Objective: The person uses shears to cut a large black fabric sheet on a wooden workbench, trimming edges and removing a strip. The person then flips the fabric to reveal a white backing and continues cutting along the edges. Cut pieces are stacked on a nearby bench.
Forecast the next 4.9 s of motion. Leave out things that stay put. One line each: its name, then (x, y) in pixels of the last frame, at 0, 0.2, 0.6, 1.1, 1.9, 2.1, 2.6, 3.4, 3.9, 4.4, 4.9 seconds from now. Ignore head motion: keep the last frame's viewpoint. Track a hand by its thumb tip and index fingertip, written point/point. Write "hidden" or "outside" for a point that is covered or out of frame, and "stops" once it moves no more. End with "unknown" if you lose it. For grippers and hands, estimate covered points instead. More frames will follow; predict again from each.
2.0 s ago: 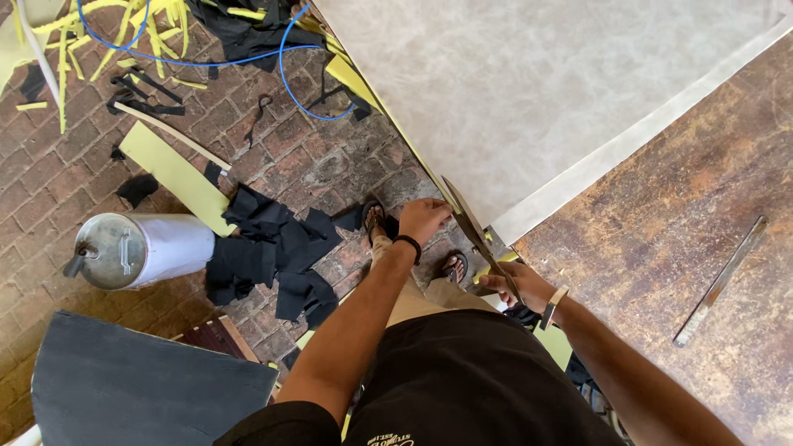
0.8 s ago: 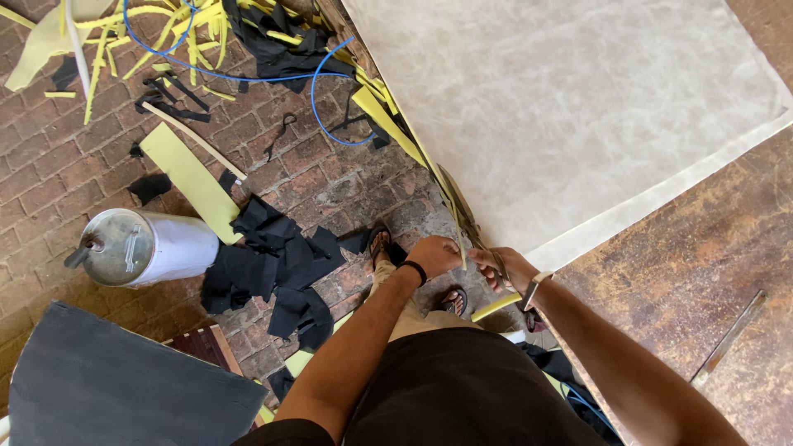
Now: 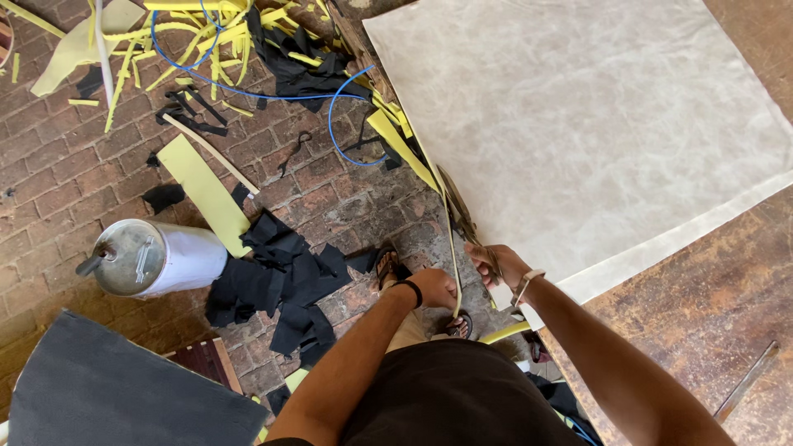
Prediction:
large metal shears: (468, 225) (462, 215) (447, 197) (432, 177) (425, 145) (421, 139) (418, 127) (384, 28) outside outside outside
thin foam-backed edge strip: (452, 250) (452, 250) (425, 175) (418, 165) (411, 148) (405, 145) (388, 149) hidden hidden hidden hidden
off-white padded square panel: (576, 124) (576, 124) (576, 124) (576, 124) (576, 124) (576, 124) (576, 124) (576, 124) (576, 124) (558, 146) (560, 148)
left hand: (453, 309)/(449, 305) (447, 309)/(445, 304) (426, 179)/(421, 181) (423, 171)/(420, 173) (408, 172)/(406, 173) (405, 173)/(404, 173) (386, 167)/(383, 169) (339, 63)/(338, 62) (369, 19)/(368, 29) (378, 13)/(378, 14) outside/(405, 7)
right hand: (465, 246)/(478, 267) (455, 232)/(471, 250) (445, 223)/(455, 241) (428, 200)/(436, 218) (424, 165)/(434, 186) (418, 161)/(431, 181) (417, 151)/(423, 167) (378, 61)/(390, 85) outside (429, 54)/(430, 58) (442, 220)/(443, 248)

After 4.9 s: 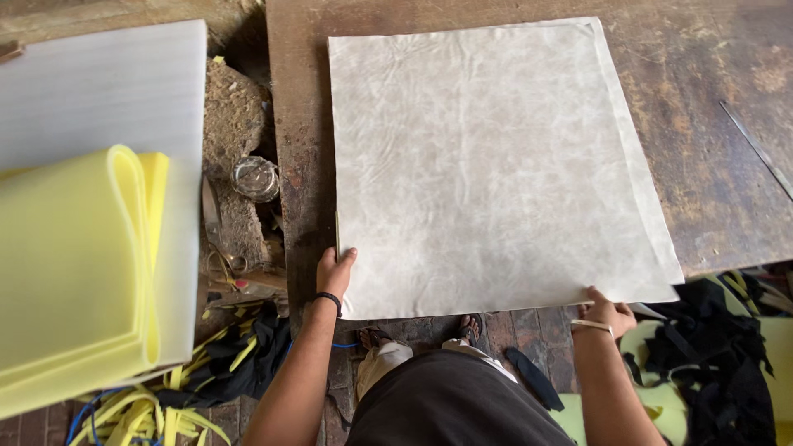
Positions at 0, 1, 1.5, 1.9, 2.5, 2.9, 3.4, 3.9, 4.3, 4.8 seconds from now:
off-white padded square panel: (483, 161) (496, 155) (505, 152) (500, 145) (522, 152) (532, 173) (550, 202) (614, 195) outside outside
left hand: (356, 251)/(351, 254) (363, 244)/(354, 242) (371, 243)/(363, 241) (363, 252)/(347, 245) (358, 247)/(343, 234) (358, 257)/(348, 246) (365, 266)/(350, 255) (394, 262)/(382, 236) (570, 301)/(585, 291) (585, 356)/(599, 357)
right hand: (593, 292)/(618, 300) (607, 265)/(611, 262) (604, 262)/(616, 259) (597, 257)/(608, 256) (602, 261)/(605, 262) (613, 266)/(612, 264) (619, 279)/(620, 278) (633, 301)/(627, 303) outside outside

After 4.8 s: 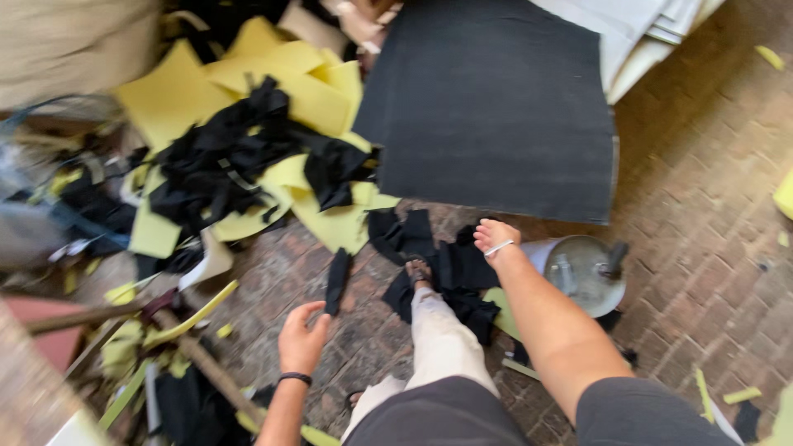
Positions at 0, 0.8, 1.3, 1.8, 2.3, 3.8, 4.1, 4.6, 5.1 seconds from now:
off-white padded panel with black backing: (496, 111) (487, 149) (344, 132) outside outside outside outside outside outside
left hand: (327, 315)/(320, 303) (354, 336)/(351, 315) (318, 322)/(268, 291) (183, 425)/(178, 424) outside outside outside outside outside
right hand: (484, 220)/(485, 222) (538, 261)/(541, 266) (298, 218)/(298, 207) outside outside (74, 390)/(70, 381) (68, 393)/(60, 385) (63, 397)/(57, 392) (155, 306)/(144, 297)

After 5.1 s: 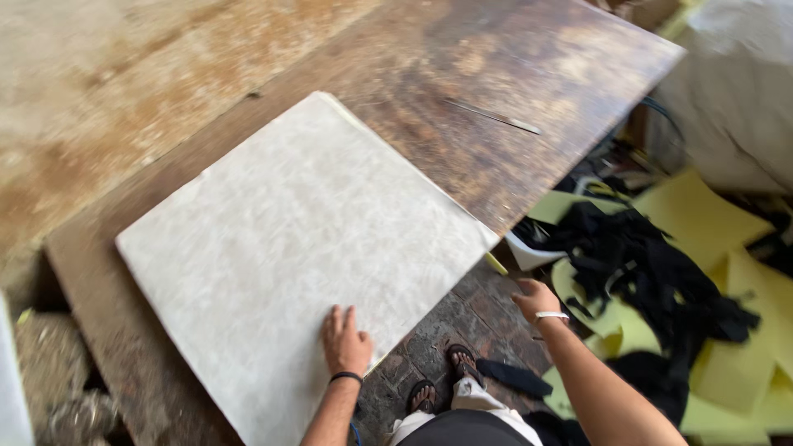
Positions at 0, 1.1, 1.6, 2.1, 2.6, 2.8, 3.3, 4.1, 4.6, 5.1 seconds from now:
off-white padded panel with black backing: outside outside outside outside outside (618, 371) (375, 200) (359, 189) (365, 171) (381, 170)
left hand: (359, 332)/(347, 306) (513, 422)/(528, 411) (535, 439)/(552, 432) outside outside (481, 440)/(475, 404) (479, 324)/(467, 307) (354, 352)/(351, 356) (338, 355)/(335, 361) (373, 307)/(351, 297)
right hand: (514, 295)/(522, 279) outside outside outside (505, 431)/(489, 401) (429, 382)/(396, 347) (385, 356)/(346, 352) (482, 164)/(483, 157) (488, 149)/(490, 145) (516, 184)/(514, 169)

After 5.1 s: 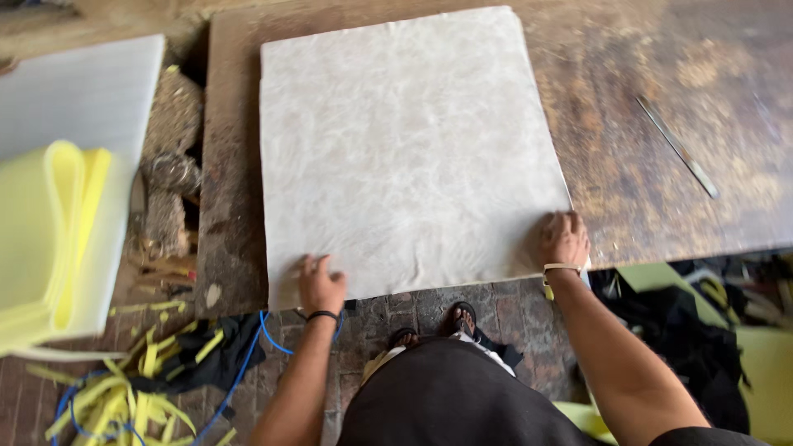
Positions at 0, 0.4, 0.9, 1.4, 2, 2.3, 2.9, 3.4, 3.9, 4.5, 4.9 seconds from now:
off-white padded panel with black backing: (406, 155) (362, 168) (362, 168) (362, 168) (362, 168) (362, 168) (362, 168) (362, 168) hidden hidden hidden
off-white padded square panel: outside outside outside outside outside hidden outside (721, 248) (563, 109) (559, 84) (603, 111)
left hand: (340, 272)/(328, 253) (445, 293)/(454, 268) (502, 419)/(518, 419) outside outside outside outside (467, 303)/(439, 268) (439, 243)/(435, 245) (431, 228)/(431, 230) (505, 257)/(501, 268)
right hand: (547, 229)/(556, 212) (550, 365)/(563, 356) outside outside outside outside outside (745, 308)/(721, 300) (636, 202)/(636, 206) (627, 191)/(628, 194) (692, 209)/(680, 223)

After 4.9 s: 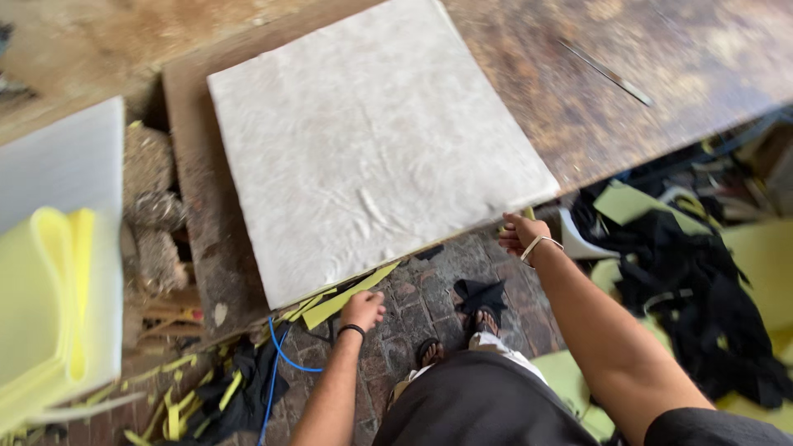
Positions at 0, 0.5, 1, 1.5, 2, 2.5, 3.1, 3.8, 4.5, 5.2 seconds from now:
off-white padded panel with black backing: outside outside outside outside outside outside (587, 121) (390, 124) (380, 109) (375, 117)
left hand: (378, 292)/(380, 301) (504, 326)/(500, 326) outside outside outside (687, 436)/(656, 415) (477, 119)/(477, 107) (312, 232)/(312, 230) (294, 225)/(278, 219) (286, 214)/(276, 211)
right hand: (506, 218)/(504, 230) outside/(651, 445) outside outside outside outside (732, 224)/(733, 199) (474, 155)/(470, 159) (452, 160)/(453, 163) (492, 157)/(490, 163)

